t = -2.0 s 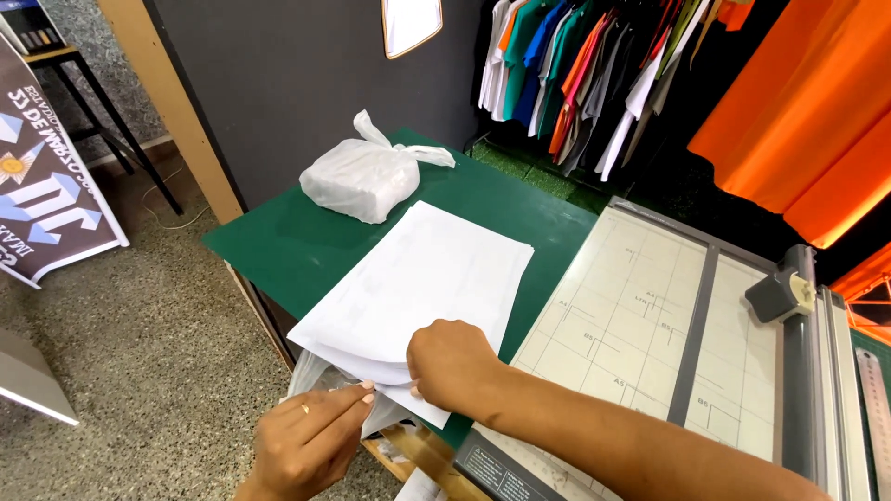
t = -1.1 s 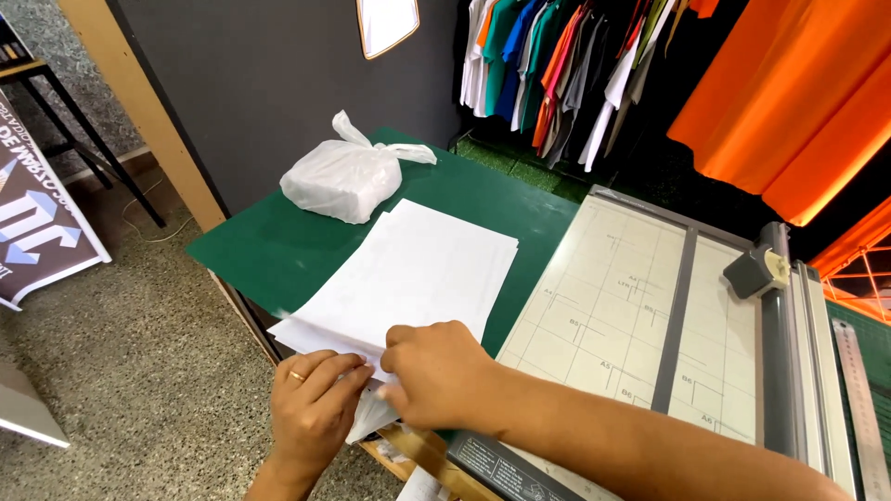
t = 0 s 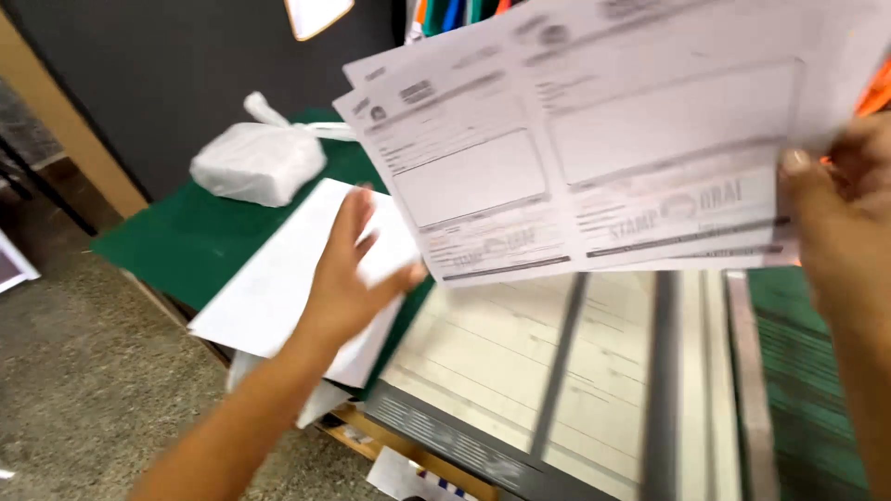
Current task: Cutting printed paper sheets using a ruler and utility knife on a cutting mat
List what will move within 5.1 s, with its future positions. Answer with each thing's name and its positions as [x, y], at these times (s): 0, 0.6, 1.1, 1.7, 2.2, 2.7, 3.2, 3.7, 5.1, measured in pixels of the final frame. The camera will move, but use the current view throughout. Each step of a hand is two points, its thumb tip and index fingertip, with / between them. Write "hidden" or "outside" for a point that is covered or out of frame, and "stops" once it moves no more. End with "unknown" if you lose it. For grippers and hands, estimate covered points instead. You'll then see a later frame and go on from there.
printed form sheets: [599, 146] outside outside outside outside outside outside outside [672, 356]
left hand: [419, 269]/[363, 190] outside outside outside outside outside/[868, 278] outside outside [572, 305]/[588, 272]
right hand: [790, 162]/[806, 139] outside outside outside outside outside outside outside [758, 384]/[743, 367]

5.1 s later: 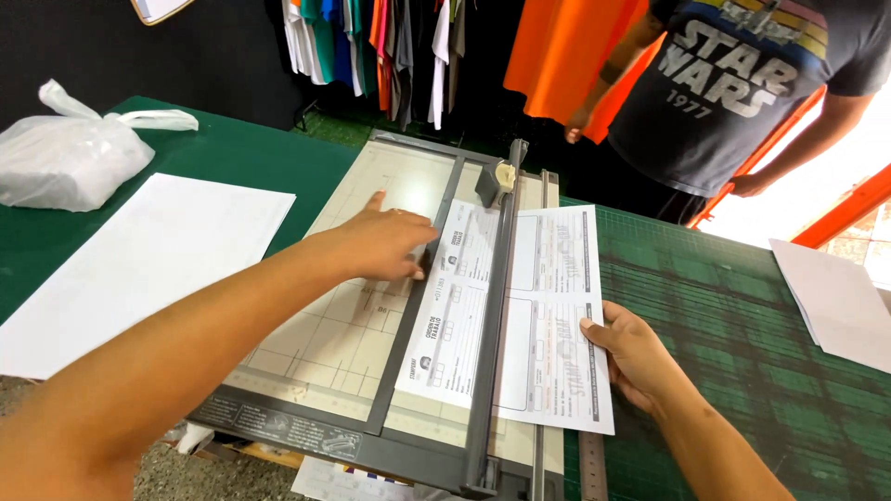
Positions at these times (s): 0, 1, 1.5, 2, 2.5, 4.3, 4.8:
printed form sheets: [512, 309] [498, 315] [497, 316] [496, 319] [495, 312] [589, 326] [754, 415]
steel ruler: [593, 466] [593, 466] [593, 466] [593, 466] [593, 466] [593, 466] [578, 348]
paper trimmer rail with sliding cutter head: [497, 299] [518, 290] [529, 302] [529, 311] [527, 318] [502, 326] [520, 312]
left hand: [419, 275]/[434, 241] [429, 338]/[464, 263] [429, 334]/[472, 262] [441, 297]/[478, 256] [452, 297]/[477, 260] outside outside/[586, 484]
right hand: [576, 321]/[571, 309] [492, 464]/[475, 436] [531, 277]/[520, 259] [523, 178]/[527, 182] [521, 287]/[519, 291] [664, 330]/[662, 318] [798, 484]/[770, 460]

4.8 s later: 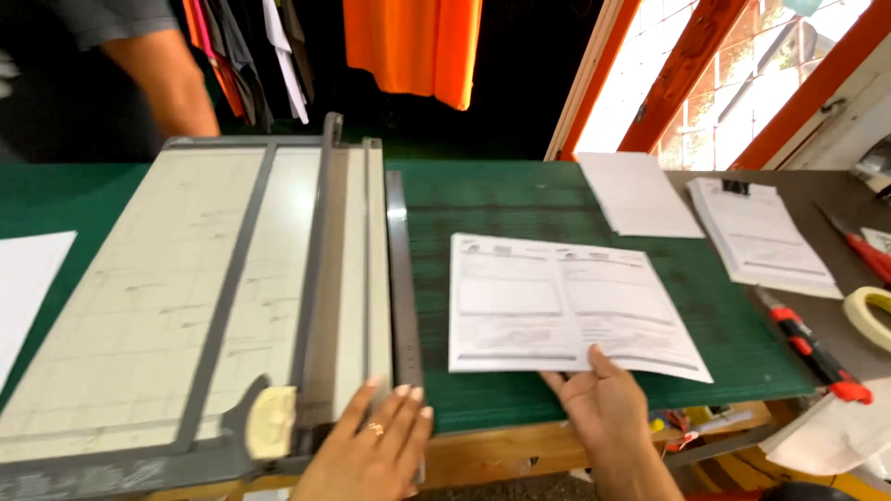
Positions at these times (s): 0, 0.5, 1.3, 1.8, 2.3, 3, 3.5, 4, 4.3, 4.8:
steel ruler: [404, 299] [425, 288] [548, 289] [528, 293] stops
left hand: [421, 488]/[430, 417] [424, 441]/[431, 413] [540, 303]/[526, 309] [514, 264]/[513, 248] [519, 263]/[519, 248] [519, 263]/[519, 246] [519, 263]/[519, 246] [520, 264]/[520, 247] [520, 264]/[519, 247] [523, 265]/[524, 257]
right hand: [594, 350]/[581, 339] [598, 355]/[578, 357] [572, 411]/[552, 373] [569, 454]/[549, 377] [572, 446]/[562, 385] [582, 437]/[598, 422] stops

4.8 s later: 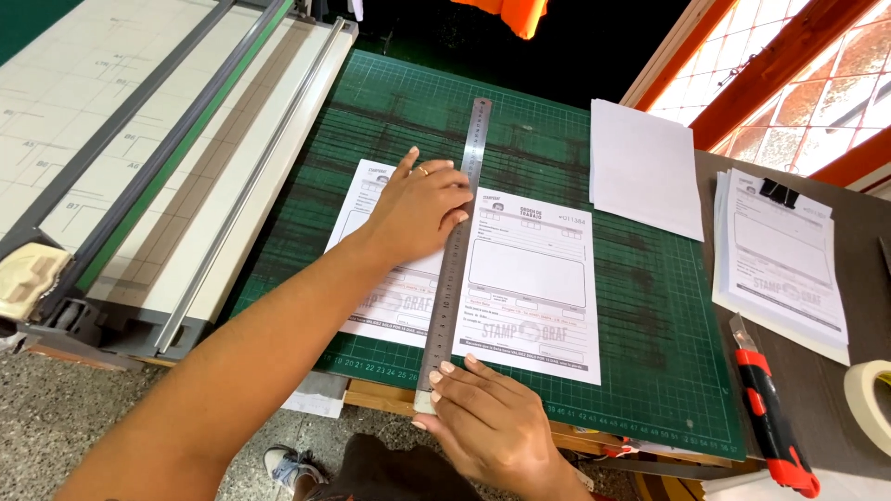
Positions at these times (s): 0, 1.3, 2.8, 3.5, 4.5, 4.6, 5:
steel ruler: [457, 248] [455, 245] [477, 257] [460, 245] [461, 242] [461, 248] [464, 238]
red and black utility knife: [767, 409] [767, 409] [473, 208] [457, 217] [459, 436] [458, 440] [504, 442]
left hand: [461, 212]/[469, 204] [435, 333]/[470, 200] [484, 252]/[485, 216] [477, 275]/[478, 213] [440, 340]/[479, 215] stops
right hand: [413, 417]/[435, 408] [529, 400]/[534, 368] [477, 232]/[489, 204] [462, 260]/[477, 230] outside/[462, 436] outside/[463, 444] [506, 492]/[531, 423]

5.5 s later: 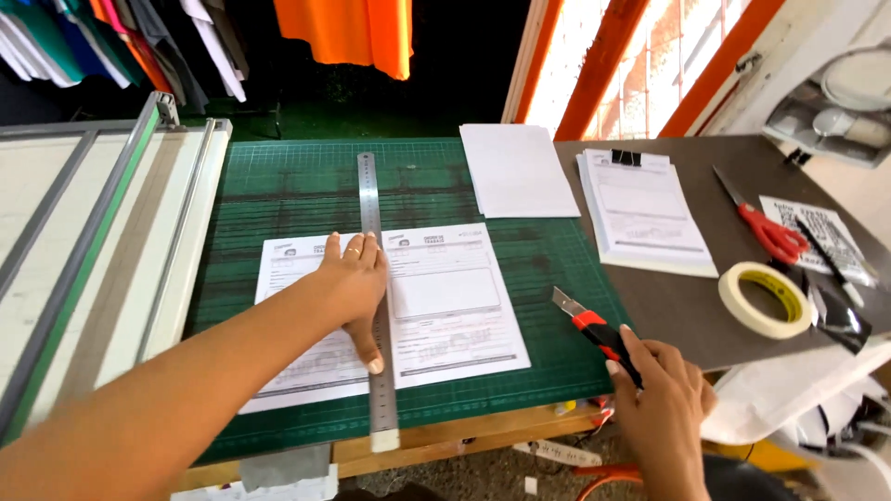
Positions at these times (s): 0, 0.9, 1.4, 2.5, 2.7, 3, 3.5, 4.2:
printed form sheets: [387, 312] [387, 312] [387, 312] [464, 322] [459, 333] [442, 326] [468, 317] [411, 310]
steel ruler: [376, 285] [383, 279] [251, 272] [213, 281] stops
red and black utility knife: [607, 340] [606, 318] [621, 320] stops
half-sheet printed form: hidden hidden hidden [321, 322] [318, 321] [331, 335] [422, 339] [470, 342]
left hand: [377, 378]/[382, 246] [398, 437]/[399, 385] [231, 430]/[261, 380] [278, 418]/[298, 396] [279, 412]/[297, 401] [290, 408]/[296, 403] [427, 417]/[426, 394] unknown
right hand: [615, 369]/[621, 331] [609, 342]/[617, 308] [515, 397]/[515, 354] [516, 416]/[498, 376] [507, 425]/[504, 399] [514, 405]/[495, 398] [492, 423]/[498, 419] [539, 430]/[535, 405]

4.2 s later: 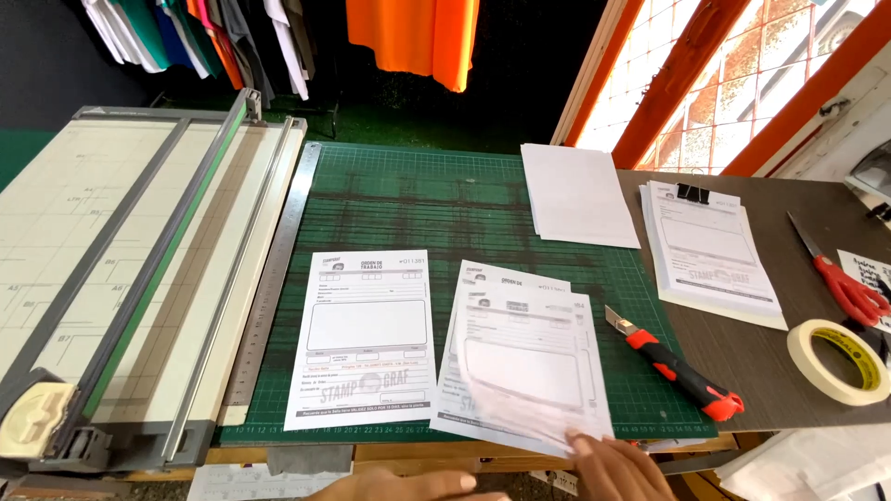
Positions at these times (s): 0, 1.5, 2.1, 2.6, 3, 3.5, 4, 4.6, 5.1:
half-sheet printed form: [512, 362] [516, 365] [511, 366] [537, 377] [500, 350] [426, 264] [424, 289] [429, 305] [491, 378]
half-sheet printed form: [532, 369] [534, 351] [534, 371] [694, 361] [670, 353] [529, 404] [513, 395] [512, 395] [559, 380]
right hand: [576, 463]/[574, 437] [547, 431]/[541, 431] [532, 454]/[550, 457] [753, 428]/[840, 460] [738, 465]/[755, 414] outside/[569, 480] [544, 490]/[542, 478] [535, 500]/[535, 474] [544, 471]/[540, 465]

